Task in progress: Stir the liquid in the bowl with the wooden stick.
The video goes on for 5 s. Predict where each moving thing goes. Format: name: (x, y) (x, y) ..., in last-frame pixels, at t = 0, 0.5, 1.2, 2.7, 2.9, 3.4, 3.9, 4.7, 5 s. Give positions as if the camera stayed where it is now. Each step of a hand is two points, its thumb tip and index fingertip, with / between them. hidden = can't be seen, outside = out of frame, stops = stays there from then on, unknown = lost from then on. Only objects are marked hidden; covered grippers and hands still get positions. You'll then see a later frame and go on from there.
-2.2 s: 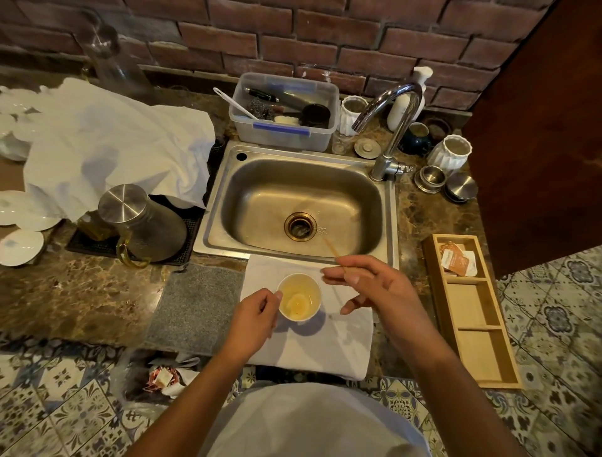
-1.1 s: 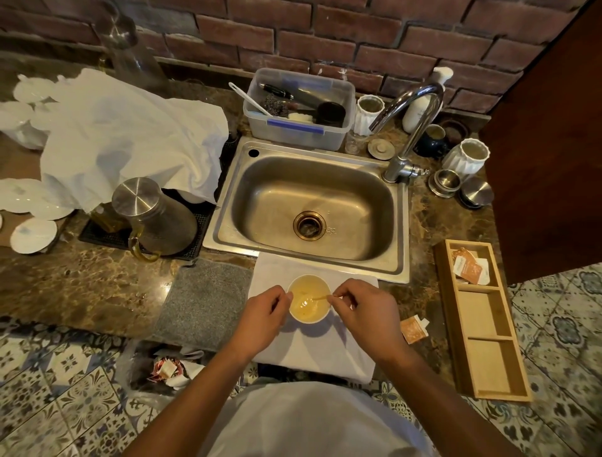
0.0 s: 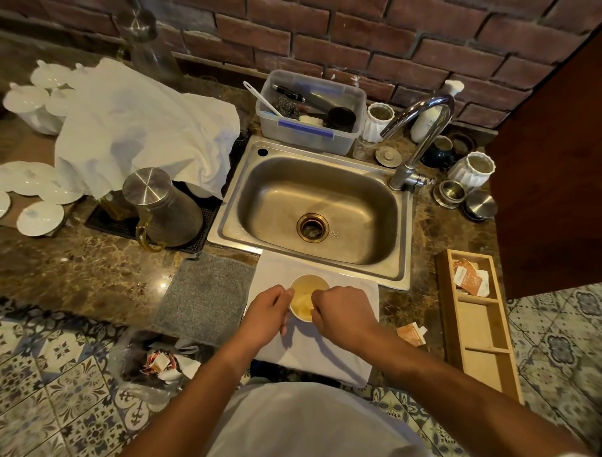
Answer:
wooden stir stick: hidden hidden (312, 294) (313, 295) (312, 295) (311, 294) (310, 293) (312, 310) (312, 304)
right hand: (311, 307)/(318, 305) (320, 286)/(325, 281) (316, 289)/(319, 284) (321, 285)/(325, 280) (313, 299)/(318, 296) (321, 295)/(324, 289) (316, 284)/(324, 282) (317, 301)/(321, 293) (321, 293)/(322, 283)

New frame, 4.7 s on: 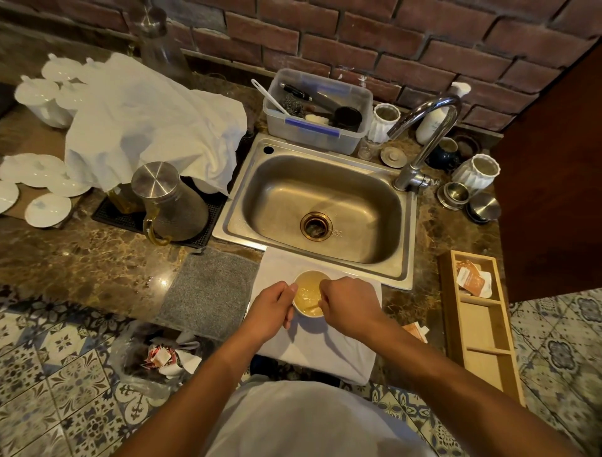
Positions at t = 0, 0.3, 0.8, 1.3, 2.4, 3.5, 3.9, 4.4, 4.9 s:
wooden stir stick: (315, 306) (316, 301) (316, 292) (316, 289) (339, 284) (380, 302) (348, 310) stops
right hand: (321, 297)/(325, 290) (325, 290)/(326, 280) (322, 283)/(328, 276) (322, 282)/(328, 280) (365, 276)/(368, 286) (376, 333)/(371, 335) (350, 334)/(349, 346) (348, 340)/(349, 352) (347, 337)/(352, 354)

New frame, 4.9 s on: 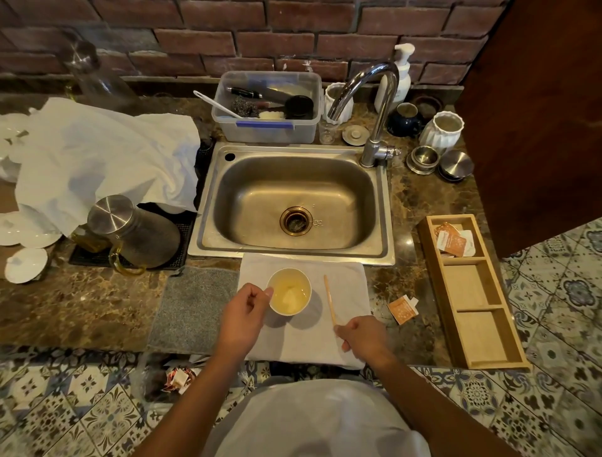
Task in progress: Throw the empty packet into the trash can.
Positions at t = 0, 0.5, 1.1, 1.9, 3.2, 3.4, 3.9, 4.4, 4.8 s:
empty orange packet: (403, 310) (402, 311) (404, 310) (401, 311) (419, 304) (421, 303) (403, 287) (283, 336) (106, 432)
torn white packet strip: (413, 302) hidden hidden hidden (421, 289) (427, 290) (428, 279) (330, 310) (168, 394)
left hand: (269, 288)/(264, 305) (348, 282)/(346, 280) (402, 302)/(392, 290) (394, 304)/(388, 302) (416, 299)/(409, 306) (417, 299)/(411, 307) (401, 285)/(395, 301) (273, 339)/(281, 349) (89, 447)/outside
right hand: (336, 325)/(343, 340) (412, 301)/(407, 303) (416, 303)/(421, 299) (415, 307)/(418, 306) (430, 290)/(430, 306) (439, 293)/(431, 301) (440, 278)/(439, 283) (340, 316)/(334, 319) (182, 392)/(178, 403)

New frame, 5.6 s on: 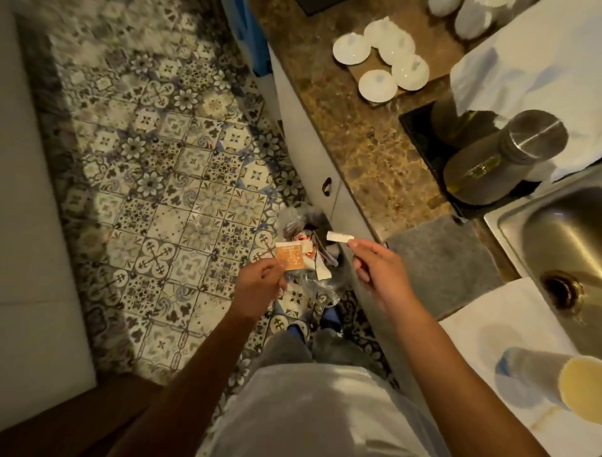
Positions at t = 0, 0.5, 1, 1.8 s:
empty orange packet: (290, 255) (286, 245) (289, 235) (296, 241)
torn white packet strip: (340, 237) (320, 241) (312, 239) (308, 245)
left hand: (283, 262)/(288, 277) (281, 249)/(282, 256) (283, 236)/(283, 241) (297, 242)/(292, 249)
right hand: (351, 243)/(346, 243) (326, 247)/(323, 251) (315, 244)/(315, 245) (313, 248)/(311, 248)

